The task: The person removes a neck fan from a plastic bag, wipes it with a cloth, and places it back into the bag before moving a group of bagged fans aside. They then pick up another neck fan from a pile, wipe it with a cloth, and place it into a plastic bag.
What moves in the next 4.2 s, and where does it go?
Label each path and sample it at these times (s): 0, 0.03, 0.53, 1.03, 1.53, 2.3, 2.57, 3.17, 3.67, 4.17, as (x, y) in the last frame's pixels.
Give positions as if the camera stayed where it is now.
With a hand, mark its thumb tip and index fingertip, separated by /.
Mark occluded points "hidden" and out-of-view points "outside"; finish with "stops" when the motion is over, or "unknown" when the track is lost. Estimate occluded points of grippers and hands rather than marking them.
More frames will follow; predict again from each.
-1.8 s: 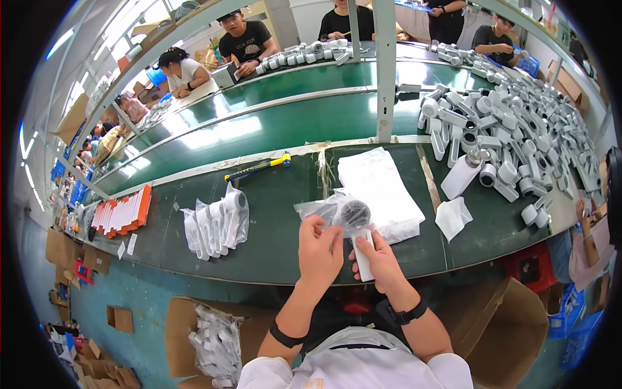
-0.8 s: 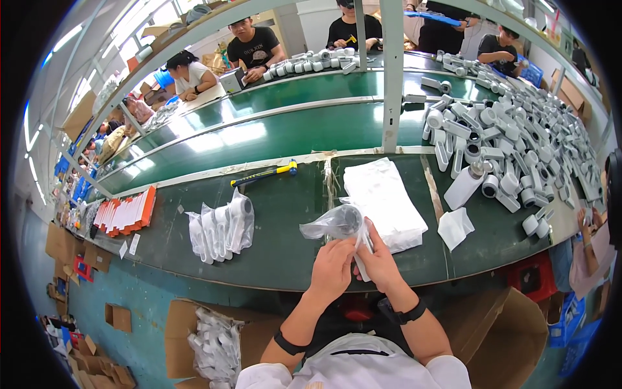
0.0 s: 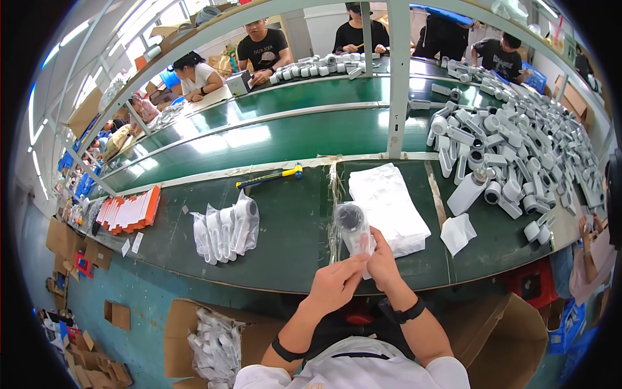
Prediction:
white handheld fan: (356, 231) (356, 232) (330, 243) (307, 235) (252, 232) (192, 239) stops
clear plastic bag: (354, 230) (354, 230) (330, 243) (312, 237) (257, 234) (191, 241) stops
left hand: (355, 271)/(363, 262) (355, 273)/(363, 264) (325, 244)/(335, 236) (301, 238)/(313, 231) (264, 250)/(258, 242) (202, 250)/(196, 253) (222, 236)/(201, 229) (240, 245)/(222, 238) (246, 243)/(221, 237) (244, 242)/(222, 236)
right hand: (360, 244)/(365, 224) (361, 243)/(364, 225) (344, 246)/(339, 241) (354, 258)/(353, 252) (349, 275)/(349, 272) (359, 273)/(358, 273) stops

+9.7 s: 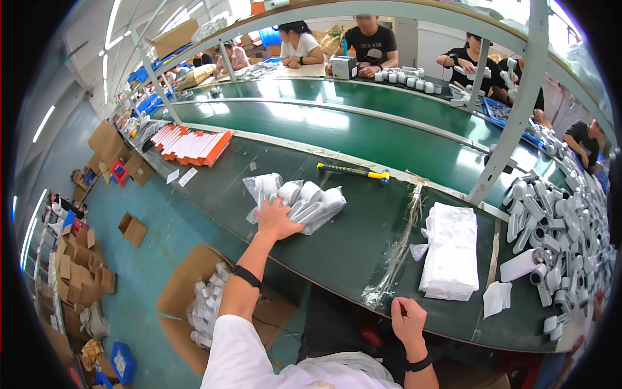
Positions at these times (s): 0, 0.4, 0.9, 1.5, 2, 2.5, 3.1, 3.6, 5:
white handheld fan: (260, 190) (258, 189) (258, 188) (227, 191) (168, 307) (195, 325) hidden hidden hidden
clear plastic bag: (258, 193) (255, 191) (255, 190) (224, 194) (167, 309) (194, 327) hidden hidden hidden
bunch of bagged white fans: (298, 201) (296, 201) (297, 201) (271, 205) (193, 293) (211, 301) (223, 298) (224, 293) hidden
left hand: (301, 228)/(289, 211) (299, 226)/(286, 209) (299, 225)/(285, 209) (273, 234)/(258, 216) (206, 307)/(189, 306) (227, 307)/(214, 310) (253, 296)/(239, 299) (226, 296)/(217, 295) (341, 247)/(343, 243)
right hand: (395, 301)/(397, 300) (394, 301)/(396, 301) (394, 301)/(396, 301) (399, 301)/(400, 301) (402, 299)/(403, 299) (406, 297)/(408, 297) (408, 296)/(409, 297) (401, 300)/(401, 300) (536, 298)/(554, 292)

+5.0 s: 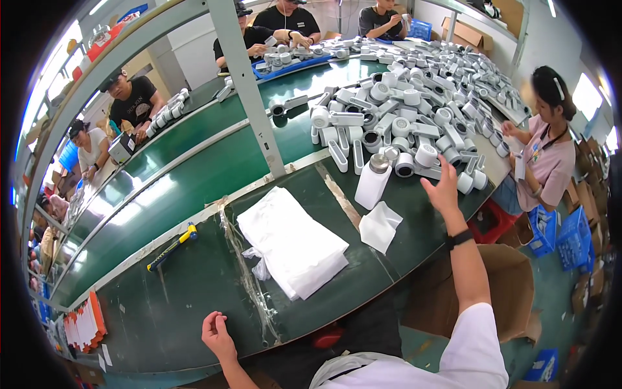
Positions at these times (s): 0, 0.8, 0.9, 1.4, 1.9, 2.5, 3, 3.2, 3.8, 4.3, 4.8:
white handheld fan: (427, 161) (457, 161) (457, 179) (326, 288) (293, 290) (299, 287) (297, 290) (293, 301) (290, 311) (289, 309) (296, 311)
small white cloth: (380, 227) (380, 227) (380, 227) (380, 227) (382, 221) (306, 265) (341, 253) (297, 293) (293, 297) (290, 322) (293, 307)
left hand: (218, 316)/(217, 312) (214, 316)/(215, 312) (214, 315)/(215, 311) (312, 328)/(303, 301) (285, 318)/(291, 305) (285, 318)/(297, 305) (288, 323)/(294, 301) (289, 332)/(288, 293) (277, 330)/(284, 296) (279, 332)/(285, 298) (285, 333)/(291, 296)
right hand: (424, 180)/(438, 159) (479, 163)/(470, 155) (489, 179)/(471, 168) (348, 252)/(326, 256) (391, 229)/(393, 219) (318, 267)/(312, 259) (339, 254)/(335, 243) (313, 289)/(301, 280) (314, 293)/(298, 291) (308, 319)/(295, 318) (314, 302)/(301, 300)

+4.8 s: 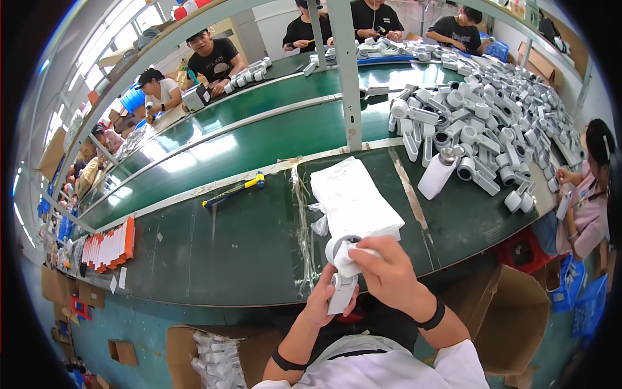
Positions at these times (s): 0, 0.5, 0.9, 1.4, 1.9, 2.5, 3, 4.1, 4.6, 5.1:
white handheld fan: (343, 269) (336, 258) (340, 254) (334, 256) (340, 262) (342, 263) (341, 261) (329, 248) (321, 250) (380, 255)
small white cloth: (347, 259) (381, 252) (337, 268) (368, 267) (379, 253) (342, 259) (348, 247) (326, 273) (434, 214) (438, 213)
left hand: (328, 285)/(342, 255) (322, 270)/(331, 243) (325, 267)/(330, 243) (338, 276)/(310, 243) (352, 282)/(335, 258) (349, 286)/(347, 264) (353, 280)/(341, 256) (289, 252)/(324, 242) (314, 255)/(321, 244) (365, 275)/(358, 247)
right hand: (367, 259)/(359, 250) (390, 254)/(387, 246) (353, 275)/(348, 266) (377, 268)/(376, 260) (387, 257)/(388, 249) (363, 259)/(356, 253) (363, 249)/(360, 242) (341, 283)/(332, 276) (436, 226)/(441, 210) (386, 285)/(385, 257)

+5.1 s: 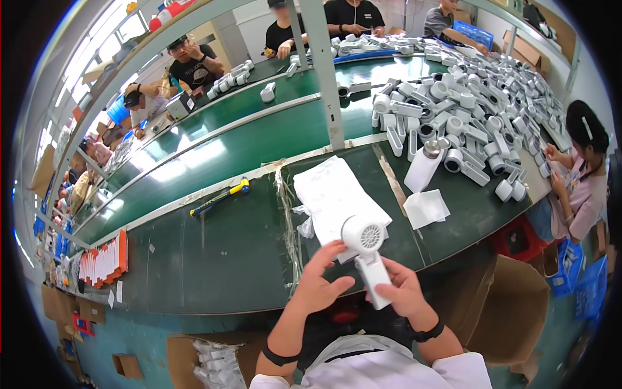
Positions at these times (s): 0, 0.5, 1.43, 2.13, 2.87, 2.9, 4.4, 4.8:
white handheld fan: (367, 255) (415, 254) (378, 274) (382, 273) (376, 259) (378, 258) (368, 244) (366, 237)
clear plastic bag: (340, 202) (339, 202) (341, 206) (342, 204) (342, 204) (342, 204) (349, 221) (356, 226)
left hand: (354, 276)/(344, 248) (354, 245)/(351, 240) (345, 230)/(349, 224) (351, 221)/(354, 221) (352, 236)/(357, 234) (351, 235)/(356, 233) (375, 252)/(384, 246) (366, 263)/(364, 254)
right hand: (376, 285)/(374, 256) (404, 276)/(407, 255) (382, 285)/(379, 267) (384, 287)/(382, 268) (378, 275)/(371, 251) (380, 273)/(375, 249) (376, 252)/(387, 223) (379, 230)/(371, 220)

